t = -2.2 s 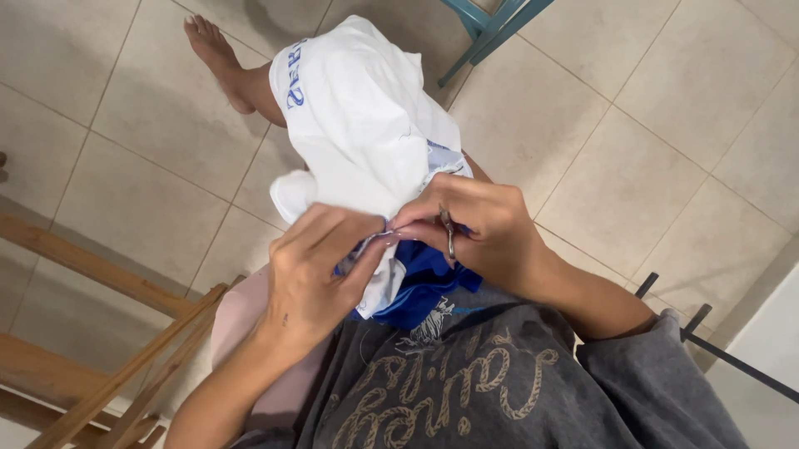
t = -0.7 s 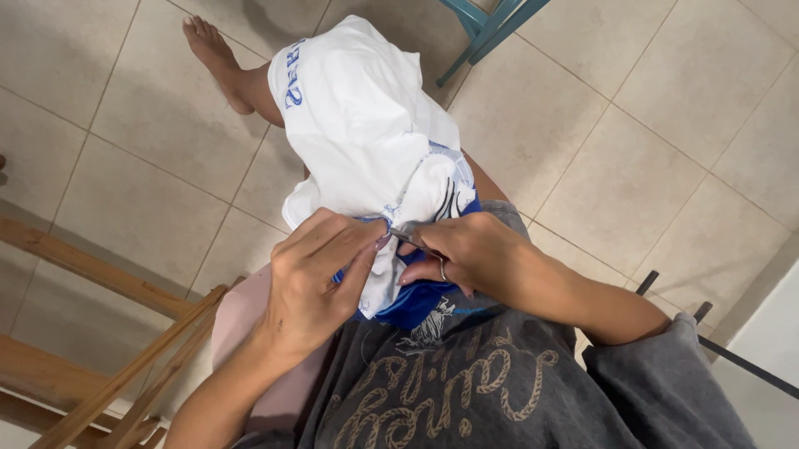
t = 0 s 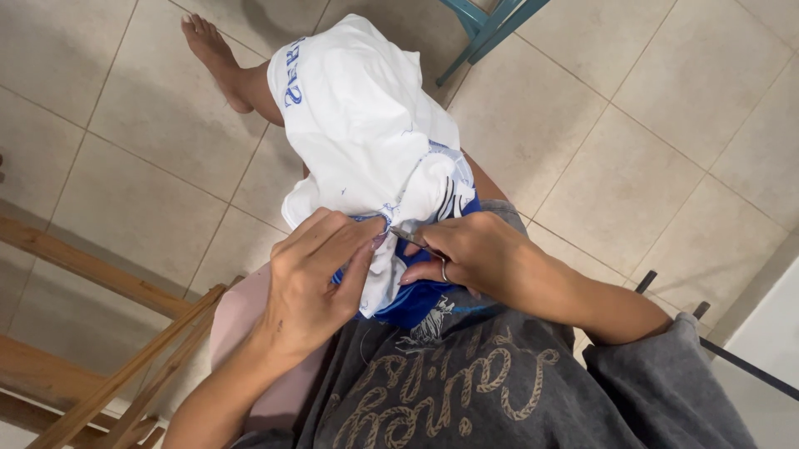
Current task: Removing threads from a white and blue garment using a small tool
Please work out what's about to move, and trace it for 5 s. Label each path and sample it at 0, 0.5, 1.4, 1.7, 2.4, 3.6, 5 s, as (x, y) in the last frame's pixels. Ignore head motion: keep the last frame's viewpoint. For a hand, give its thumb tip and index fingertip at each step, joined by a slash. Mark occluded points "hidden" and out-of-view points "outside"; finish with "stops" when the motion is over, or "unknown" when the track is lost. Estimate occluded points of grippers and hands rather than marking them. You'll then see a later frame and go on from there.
small metal scissors: (422, 246) (425, 246) (449, 220) (452, 215) (464, 275) (415, 259) (423, 261)
white fabric strip with black stripes: (437, 190) (437, 190) hidden hidden (489, 189) (464, 216) (466, 217)
left hand: (372, 236)/(382, 226) (372, 235)/(386, 227) (370, 237)/(386, 221) (384, 241)/(385, 222) (383, 254)/(384, 237) (375, 250)/(378, 246) (374, 251)/(384, 244)
right hand: (407, 285)/(421, 258) (411, 282)/(420, 256) (395, 234)/(398, 216) (401, 225)/(402, 215) (423, 308)/(424, 273) (398, 299)/(423, 266) (403, 303)/(432, 277)

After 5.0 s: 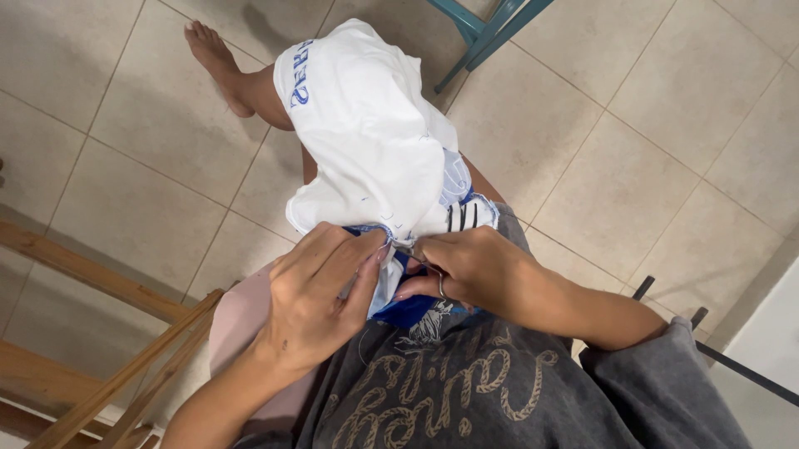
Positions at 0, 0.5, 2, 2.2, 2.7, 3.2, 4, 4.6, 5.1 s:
white and blue garment: (377, 177) (376, 177) (385, 176) (386, 181) (369, 196) (357, 194) (361, 174) (350, 184) (342, 185)
small metal scissors: (422, 259) (421, 259) (525, 172) (517, 165) (512, 176) (494, 260) (477, 193) (485, 224) (565, 255)
white fabric strip with black stripes: (464, 217) (465, 217) hidden hidden hidden hidden hidden (456, 162) (472, 230)
left hand: (375, 247)/(384, 239) (380, 249)/(388, 249) (345, 202)/(329, 193) (308, 160)/(309, 169) (258, 164)/(264, 146) unknown
right hand: (402, 301)/(431, 276) (401, 291)/(432, 282) (479, 155)/(485, 156) (479, 155)/(486, 155) (471, 161)/(474, 161) (446, 254)/(442, 245) (418, 188)/(424, 184) (437, 242)/(440, 236) (554, 268)/(517, 285)

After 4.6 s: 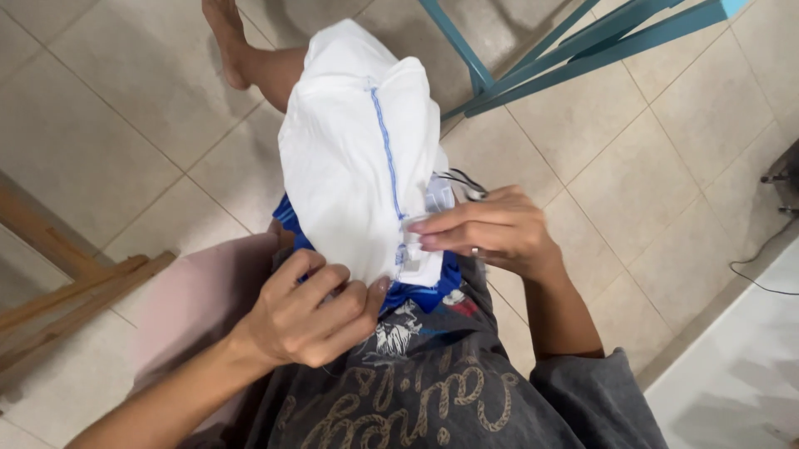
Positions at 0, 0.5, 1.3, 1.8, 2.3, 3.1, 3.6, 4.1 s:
white and blue garment: (362, 175) (358, 173) (350, 191) (349, 210) (342, 242) (329, 257) (326, 263) (349, 261)
small metal scissors: (476, 248) (550, 290) (450, 302) (507, 347) (418, 339) (498, 391) (541, 395) (516, 294)
white fabric strip with black stripes: (464, 185) (470, 248) (468, 226) hidden hidden (444, 299) (468, 297) hidden
left hand: (386, 273)/(368, 295) (376, 267)/(369, 285) (342, 278)/(341, 270) (321, 291)/(326, 306) (344, 326)/(305, 362) (321, 331)/(304, 372) (316, 357)/(319, 344) (330, 348)/(339, 327)
right hand: (427, 253)/(430, 249) (536, 300)/(501, 308) (407, 291)/(405, 291) (442, 330)/(448, 326) (365, 337)/(369, 323) (416, 368)/(398, 357) (459, 372)/(451, 361) (470, 298)/(450, 253)

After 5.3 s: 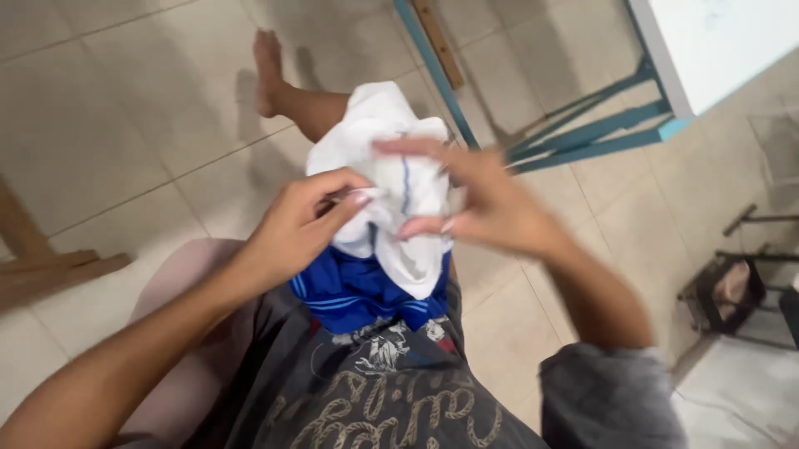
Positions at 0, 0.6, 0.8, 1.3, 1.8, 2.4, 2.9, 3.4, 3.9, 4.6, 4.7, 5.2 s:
white and blue garment: (378, 212) (389, 216) (394, 211) (395, 211) (390, 211) (395, 211) (395, 213) (401, 212) (397, 215) (409, 222) (405, 220) (396, 220)
small metal scissors: (449, 218) (493, 200) (495, 230) (533, 233) (702, 247) (489, 233) (532, 251) (532, 252) (482, 270) (595, 153) (622, 125) (731, 12)
white fabric strip with black stripes: hidden hidden (473, 202) (491, 203) (616, 200) (452, 211) (518, 206) (502, 208) (484, 218) hidden hidden hidden
left hand: (368, 198)/(373, 210) (405, 219)/(398, 211) (414, 223)/(408, 221) (415, 240)/(426, 237) (415, 249)/(422, 232) (422, 257)/(430, 242) (425, 254)/(428, 246) (422, 250)/(440, 251) (409, 250)/(437, 248) (409, 247)/(422, 245) (408, 249)/(423, 243) (415, 255)/(408, 232)
right hand: (407, 222)/(396, 138) (456, 188)/(465, 179) (448, 237)/(458, 213) (471, 225)/(479, 229) (672, 231)/(669, 219) (434, 235)/(439, 226) (474, 242)/(485, 226) (459, 233)/(477, 227) (436, 255)/(446, 249) (741, 44)/(760, 68) (758, 31)/(787, 38) (621, 81)/(592, 54)

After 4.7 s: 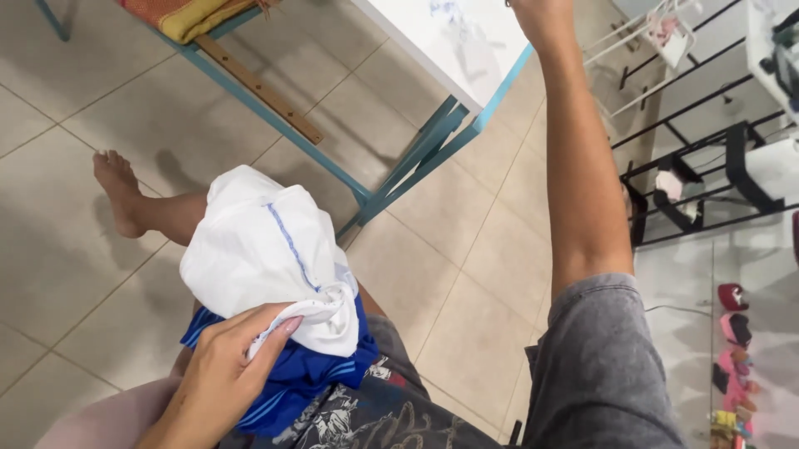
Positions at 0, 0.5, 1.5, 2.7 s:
white and blue garment: (281, 297) (269, 303) (271, 294) (246, 323)
small metal scissors: (418, 150) (453, 40) (424, 232) (383, 285)
left hand: (293, 325)/(309, 311) (300, 328)/(286, 309) (276, 356)/(266, 333) (249, 376)/(249, 371)
right hand: (487, 44)/(509, 43) (403, 114)/(377, 96) (392, 229)/(404, 226) (309, 304)/(305, 302)

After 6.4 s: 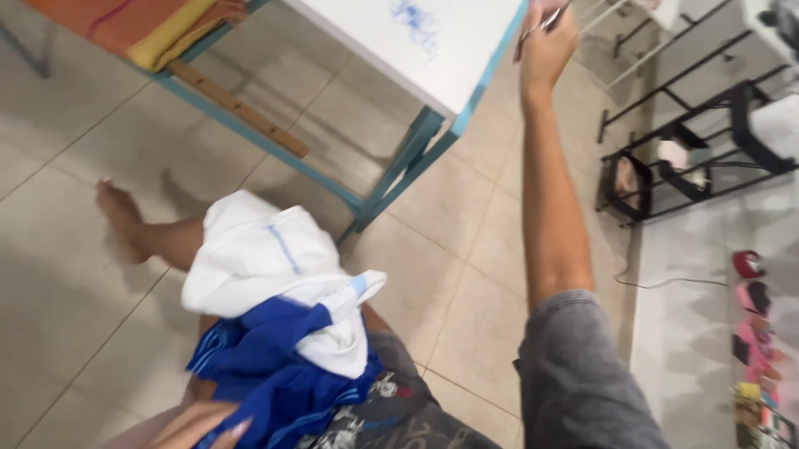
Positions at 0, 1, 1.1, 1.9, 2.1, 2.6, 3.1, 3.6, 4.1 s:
white and blue garment: (285, 314) (185, 426) (192, 423) (232, 388) (233, 386) (255, 360) stops
small metal scissors: (537, 27) (334, 409) outside (278, 435) (328, 361) (289, 394) (288, 382) (294, 360) (359, 297)
white fabric strip with black stripes: hidden (253, 368) (251, 370) (242, 388) (251, 379) (269, 360) (268, 344) hidden hidden
left hand: (247, 435)/(258, 412) outside outside outside outside (255, 448)/(225, 420) (199, 435)/(227, 411) (193, 444)/(227, 424) (190, 444)/(223, 420)
right hand: outside/(537, 23) outside/(267, 441) outside outside (278, 390)/(272, 385) (243, 433)/(238, 412) (248, 420)/(237, 400) (250, 401)/(244, 381) (306, 325)/(305, 310)

